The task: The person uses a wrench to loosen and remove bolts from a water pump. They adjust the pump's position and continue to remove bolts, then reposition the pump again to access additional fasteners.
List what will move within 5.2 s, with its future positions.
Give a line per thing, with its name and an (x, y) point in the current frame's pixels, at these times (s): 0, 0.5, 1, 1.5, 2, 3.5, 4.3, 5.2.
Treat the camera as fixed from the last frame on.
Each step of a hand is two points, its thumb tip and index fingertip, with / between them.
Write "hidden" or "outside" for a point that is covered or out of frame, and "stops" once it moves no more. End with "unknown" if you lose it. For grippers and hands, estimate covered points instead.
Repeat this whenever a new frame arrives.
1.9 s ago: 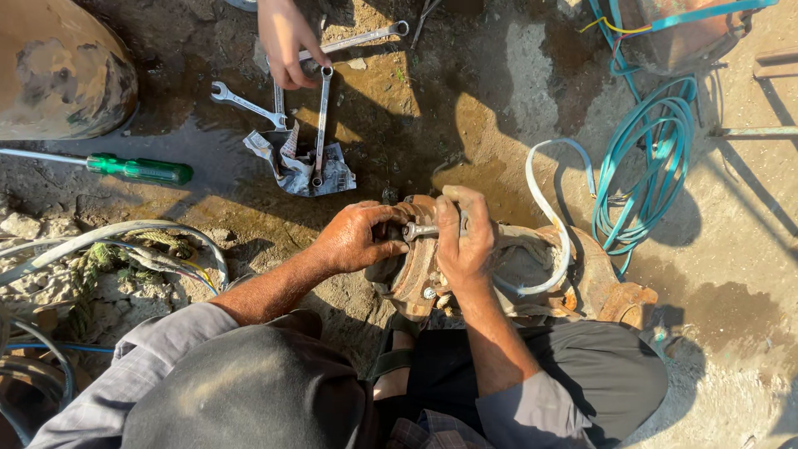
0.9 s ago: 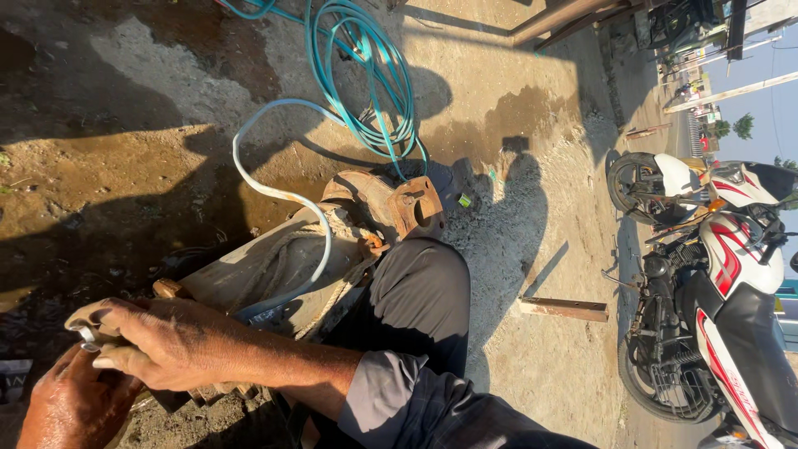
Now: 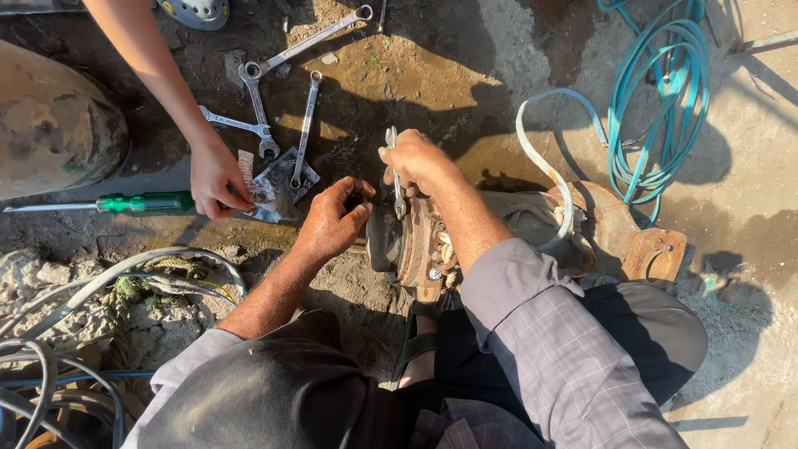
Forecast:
short silver combination wrench: (395, 172) (429, 192) (412, 169) (430, 188) (402, 169) (430, 192) (437, 192) (409, 173)
left hand: (366, 206)/(368, 194) (366, 208)/(369, 197) (350, 203)/(352, 192) (366, 206)/(368, 198) (357, 202)/(359, 193) (404, 228)/(400, 207) (407, 225)/(400, 205) (382, 216)/(381, 205)
right hand: (383, 138)/(389, 154) (423, 187)/(425, 189) (401, 156)/(404, 165) (423, 177)/(425, 181) (391, 138)/(403, 151) (433, 173)/(434, 177) (444, 175)/(440, 178) (396, 132)/(406, 144)

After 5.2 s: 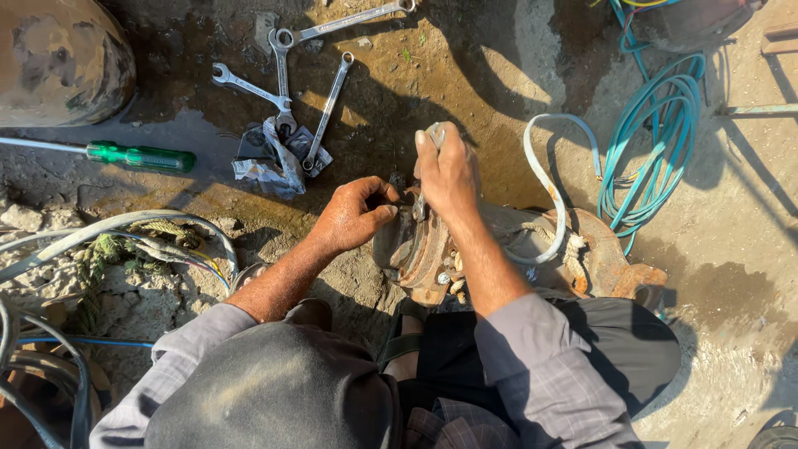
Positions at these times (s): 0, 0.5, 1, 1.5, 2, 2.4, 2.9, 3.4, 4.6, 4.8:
short silver combination wrench: (426, 175) (411, 166) (449, 213) (445, 178) (438, 177) (461, 188) (462, 198) (447, 215) (430, 168) (453, 177)
left hand: (391, 212)/(391, 201) (403, 219)/(402, 201) (408, 218)/(410, 208) (405, 231)/(408, 205) (413, 235)/(410, 205) (413, 232)/(415, 208) (413, 229)/(412, 205) (406, 231)/(407, 205) (414, 235)/(407, 207) (414, 234)/(407, 207)
right hand: (422, 132)/(428, 145) (396, 119)/(402, 140) (456, 200)/(461, 194) (451, 141)/(457, 140) (438, 142)/(448, 126) (470, 159)/(470, 151) (471, 176)/(473, 166) (455, 209)/(472, 200) (427, 126)/(428, 131) (466, 153)/(472, 144)

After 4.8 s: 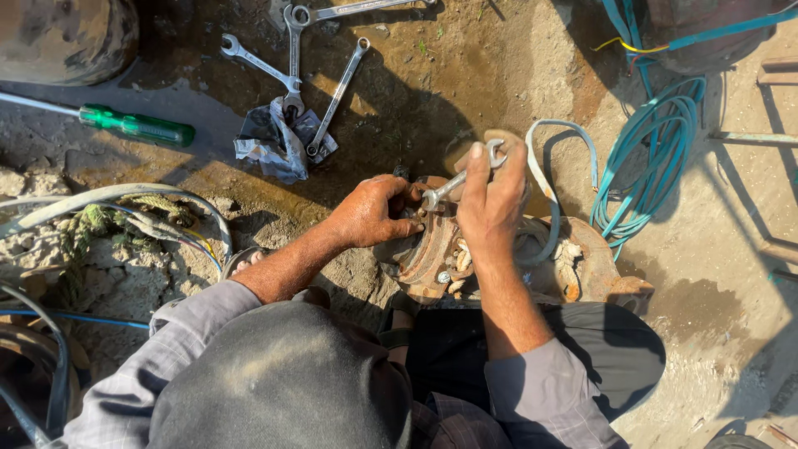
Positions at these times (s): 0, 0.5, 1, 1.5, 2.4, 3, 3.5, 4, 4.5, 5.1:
short silver combination wrench: (461, 177) (459, 199) (474, 208) (469, 214) (444, 158) (446, 180) (456, 193) (439, 171) (470, 208) (455, 215)
right hand: (478, 154)/(483, 145) (478, 182)/(500, 160) (492, 193)/(504, 176) (486, 205)/(504, 181) (446, 134)/(465, 117) (451, 157)/(472, 141) (469, 173)/(519, 139) (437, 129)/(450, 114) (482, 194)/(507, 170) (467, 205)/(488, 185)

